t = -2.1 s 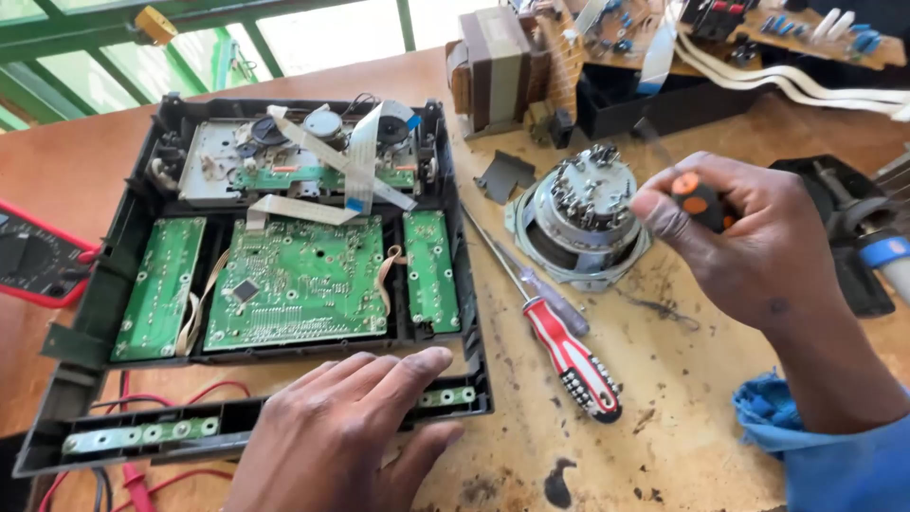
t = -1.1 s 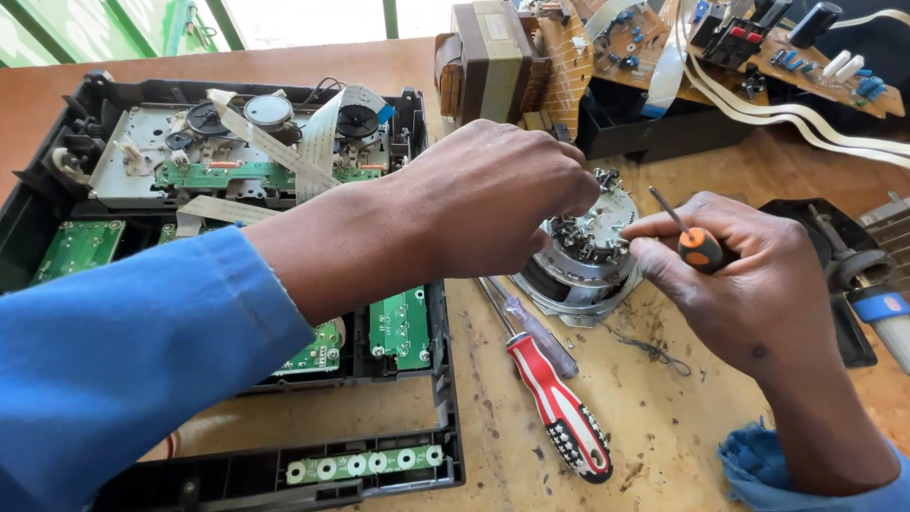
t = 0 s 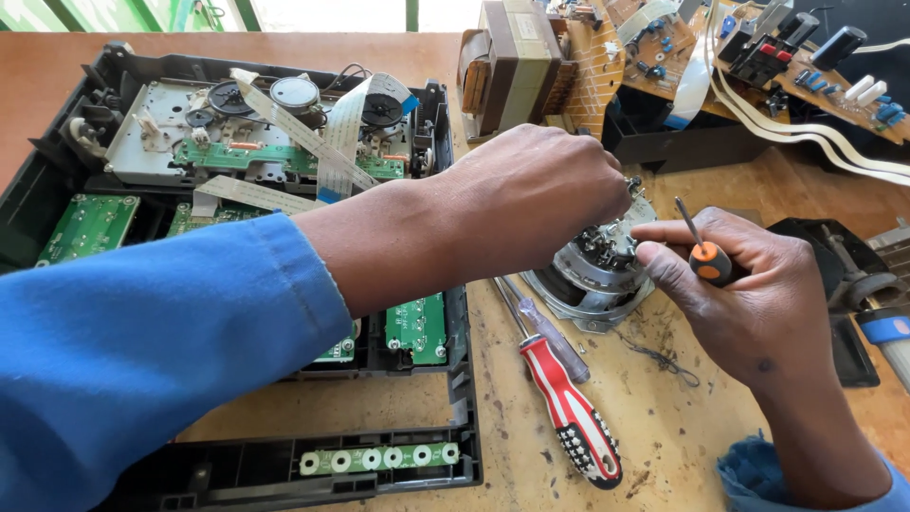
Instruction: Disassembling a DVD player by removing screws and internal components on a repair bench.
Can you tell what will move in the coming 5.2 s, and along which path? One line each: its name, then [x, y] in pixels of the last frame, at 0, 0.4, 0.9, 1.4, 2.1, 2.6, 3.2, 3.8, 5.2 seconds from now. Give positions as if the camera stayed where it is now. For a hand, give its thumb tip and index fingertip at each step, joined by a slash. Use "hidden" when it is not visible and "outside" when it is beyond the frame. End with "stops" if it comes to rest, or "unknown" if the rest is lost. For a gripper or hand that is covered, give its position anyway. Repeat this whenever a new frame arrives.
orange and black screwdriver: [708, 260] [705, 263] [698, 262] [692, 257] [697, 259] [697, 259] [715, 256] [771, 249] [766, 241]
small silver screw: hidden hidden hidden hidden hidden hidden hidden [677, 225] [667, 241]
left hand: [559, 200]/[563, 224] [528, 208]/[562, 233] [580, 205]/[583, 209] [554, 217]/[587, 213] [551, 215]/[568, 214] [568, 201]/[573, 220] [612, 203]/[629, 204] [673, 222]/[682, 207] [542, 200]/[569, 170]
right hand: [645, 251]/[635, 237] [645, 250]/[635, 249] [635, 252]/[634, 247] [641, 247]/[641, 257] [645, 249]/[643, 260] [644, 249]/[643, 259] [659, 240]/[651, 237] [683, 231]/[676, 235] [677, 242]/[676, 248]

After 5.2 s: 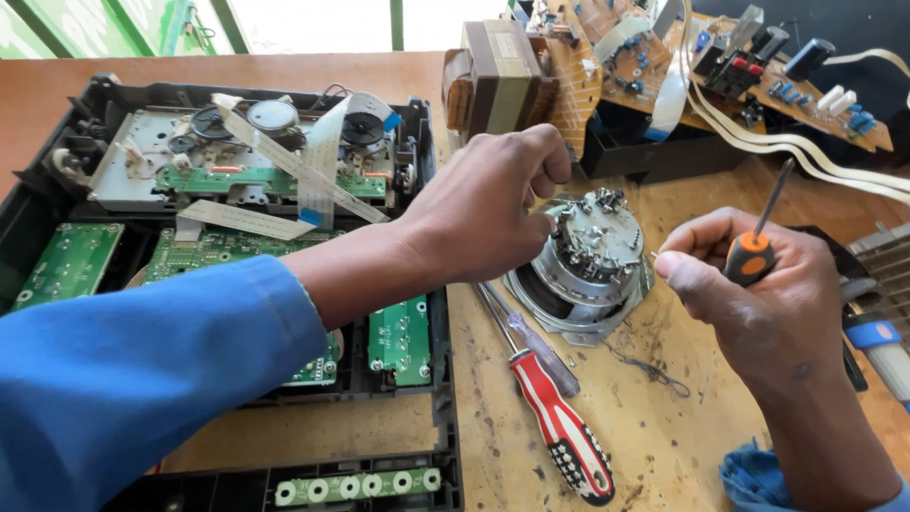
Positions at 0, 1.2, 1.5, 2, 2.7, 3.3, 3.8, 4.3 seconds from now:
orange and black screwdriver: [749, 255] [694, 260] [698, 259] [719, 254] [739, 259] [788, 293] [709, 318] [650, 349]
small silver screw: [654, 256] hidden hidden hidden hidden hidden [620, 291] [566, 333]
left hand: [530, 219]/[556, 189] [565, 210]/[570, 240] [578, 215]/[585, 217] [599, 238]/[587, 226] [608, 187]/[610, 207] [694, 273]/[626, 281] outside outside
right hand: [664, 257]/[663, 263] [627, 256]/[635, 263] [635, 251]/[643, 262] [658, 242]/[664, 257] [672, 236]/[672, 237] [682, 259]/[686, 253] [627, 297]/[631, 286] [571, 345]/[578, 326]

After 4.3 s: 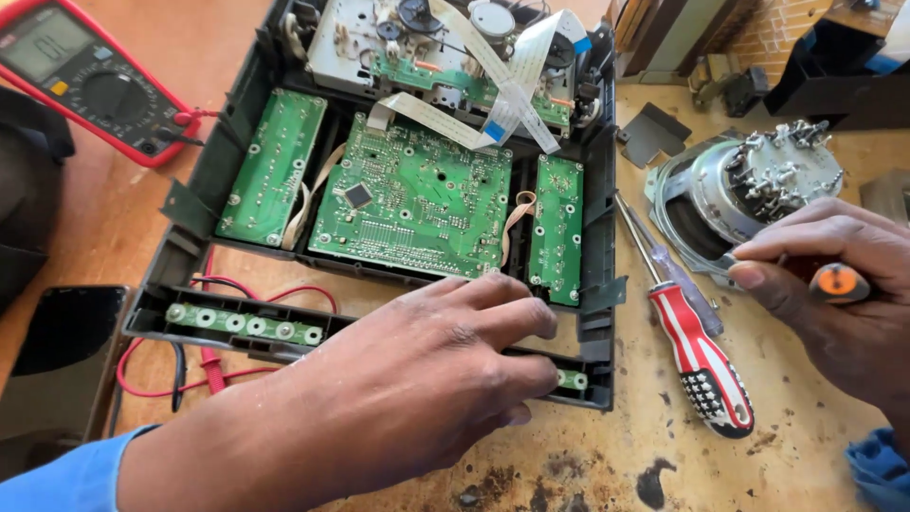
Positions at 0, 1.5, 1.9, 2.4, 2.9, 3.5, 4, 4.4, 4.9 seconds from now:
orange and black screwdriver: [836, 282] [575, 384] [576, 358] [564, 370] [564, 381] [567, 377] [566, 372] stops
left hand: [514, 406]/[510, 403] [490, 406]/[512, 399] [494, 398]/[515, 398] [484, 409]/[513, 407] [489, 412]/[512, 405] [479, 406]/[506, 402] [474, 413]/[515, 406] [472, 413]/[515, 403] [478, 420]/[536, 400]
right hand: [733, 269]/[745, 252] [569, 369]/[596, 385] [588, 380]/[591, 363] [595, 379]/[581, 374] [592, 389]/[583, 377] [591, 384]/[589, 388] [605, 381]/[582, 384] [578, 368]/[563, 355] [592, 383]/[594, 375]

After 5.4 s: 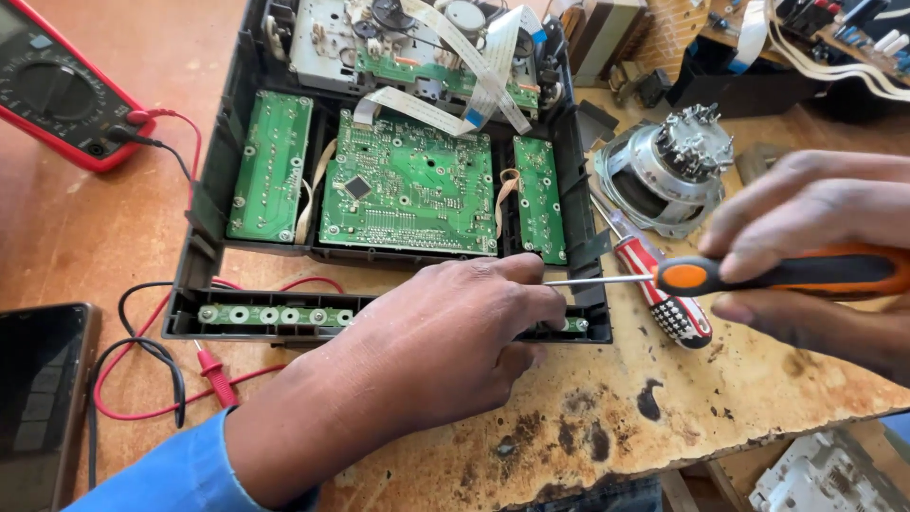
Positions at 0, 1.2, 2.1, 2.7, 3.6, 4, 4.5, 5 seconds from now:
orange and black screwdriver: [725, 274] [718, 306] [721, 305] [713, 301] [713, 302] [708, 331] [676, 383] [702, 307]
right hand: [722, 317]/[723, 273] [717, 329]/[739, 290] [721, 329]/[750, 285] [708, 323]/[738, 285] [711, 326]/[742, 280] [698, 368]/[714, 333] outside/[704, 444] [669, 340]/[721, 277]

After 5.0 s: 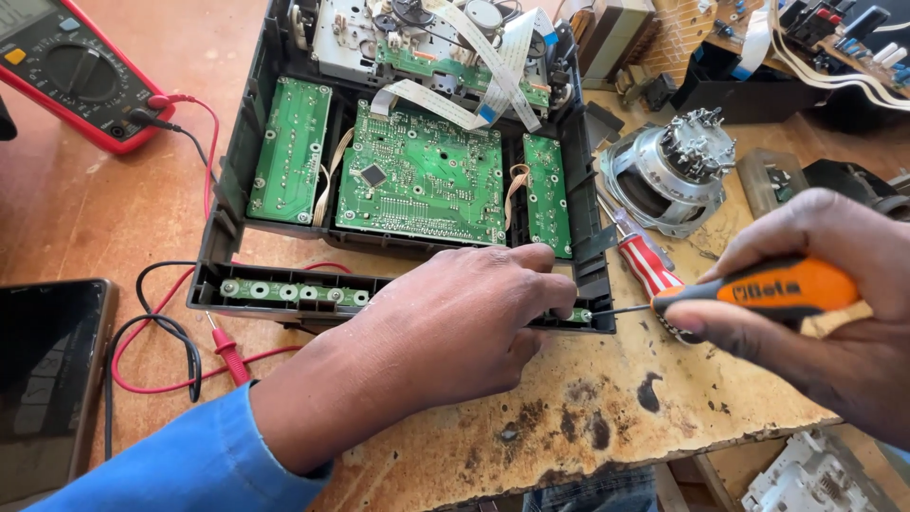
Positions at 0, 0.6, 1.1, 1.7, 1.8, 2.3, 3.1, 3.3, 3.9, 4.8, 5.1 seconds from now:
orange and black screwdriver: [707, 296] [703, 281] [702, 286] [706, 286] [704, 286] [694, 289] [702, 292] [696, 284] [727, 257] [802, 91] [799, 92]
small silver screw: [586, 316] [588, 319] [590, 319] [592, 320] [587, 318] [587, 319] [592, 317] [593, 314] [599, 299] hidden hidden
left hand: [519, 339]/[543, 326] [523, 338]/[540, 330] [526, 339]/[539, 332] [527, 337]/[542, 332] [527, 336]/[538, 333] [525, 339]/[540, 332] [530, 335]/[550, 322] [532, 333]/[550, 320] [549, 336]/[562, 268] [541, 346]/[559, 290] [704, 160]/[700, 169]
right hand: [675, 327]/[725, 267] [770, 289]/[742, 235] [727, 244]/[728, 266] [736, 238]/[724, 262] [760, 240]/[712, 243] [726, 263]/[718, 250] [737, 256]/[718, 261] [751, 276]/[740, 230] [700, 244]/[704, 211] [770, 98]/[757, 112] [770, 105]/[753, 120]

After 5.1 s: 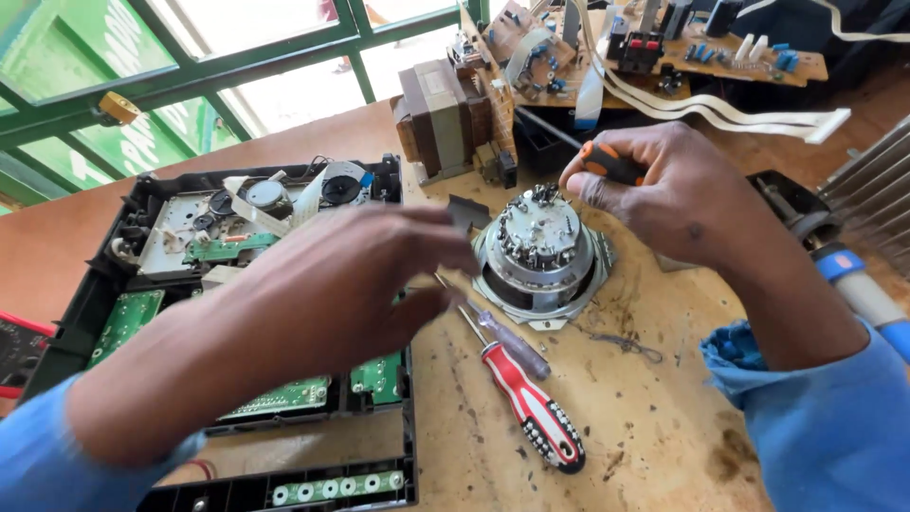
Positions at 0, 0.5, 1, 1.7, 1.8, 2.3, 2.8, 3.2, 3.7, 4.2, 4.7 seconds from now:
orange and black screwdriver: [603, 159] [606, 160] [592, 186] [600, 171] [598, 158] [573, 171] [591, 161] [588, 175] [587, 172] [597, 160] [640, 141]
small silver screw: hidden hidden hidden hidden hidden hidden hidden hidden hidden [547, 191] [568, 180]
left hand: [462, 299]/[475, 301] [488, 231]/[523, 194] [483, 239]/[515, 214] [480, 243]/[511, 198] [472, 240]/[503, 191] [455, 234]/[491, 186] [466, 235]/[492, 191] [463, 236]/[494, 191] [464, 239]/[497, 197] [467, 243]/[501, 197] [425, 226]/[456, 166]
right hand: [573, 184]/[572, 198] [575, 180]/[583, 200] [552, 241]/[556, 222] [565, 195]/[568, 206] [566, 176]/[561, 186] [543, 184]/[527, 180] [563, 178]/[547, 182] [550, 195]/[543, 191] [539, 202]/[546, 197] [549, 187]/[554, 190] [580, 174]/[575, 172]

